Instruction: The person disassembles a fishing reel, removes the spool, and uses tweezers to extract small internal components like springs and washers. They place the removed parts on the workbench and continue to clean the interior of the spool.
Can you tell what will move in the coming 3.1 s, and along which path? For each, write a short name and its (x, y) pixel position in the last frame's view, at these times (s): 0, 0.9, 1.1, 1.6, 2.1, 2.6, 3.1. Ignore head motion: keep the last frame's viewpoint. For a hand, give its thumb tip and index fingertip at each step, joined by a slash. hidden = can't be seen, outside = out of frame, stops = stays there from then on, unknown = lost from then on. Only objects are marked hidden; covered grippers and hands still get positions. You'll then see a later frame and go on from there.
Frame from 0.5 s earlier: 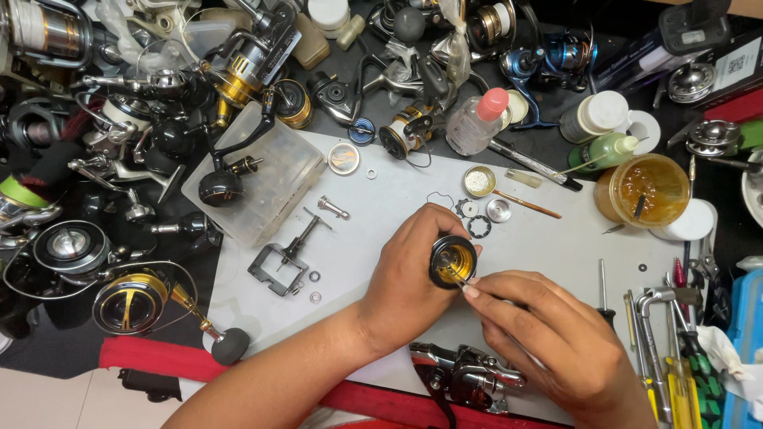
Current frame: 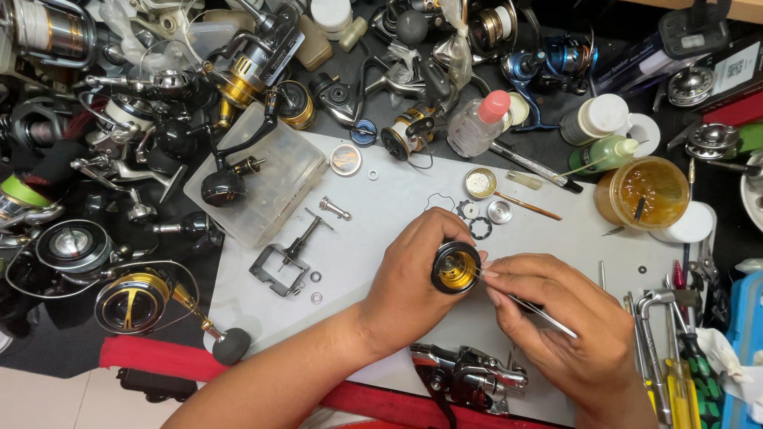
right hand: (492, 293)/(486, 279) (497, 283)/(492, 272) (493, 291)/(491, 278) (499, 298)/(492, 285) (501, 298)/(494, 285) (491, 309)/(488, 291) (493, 291)/(487, 282)

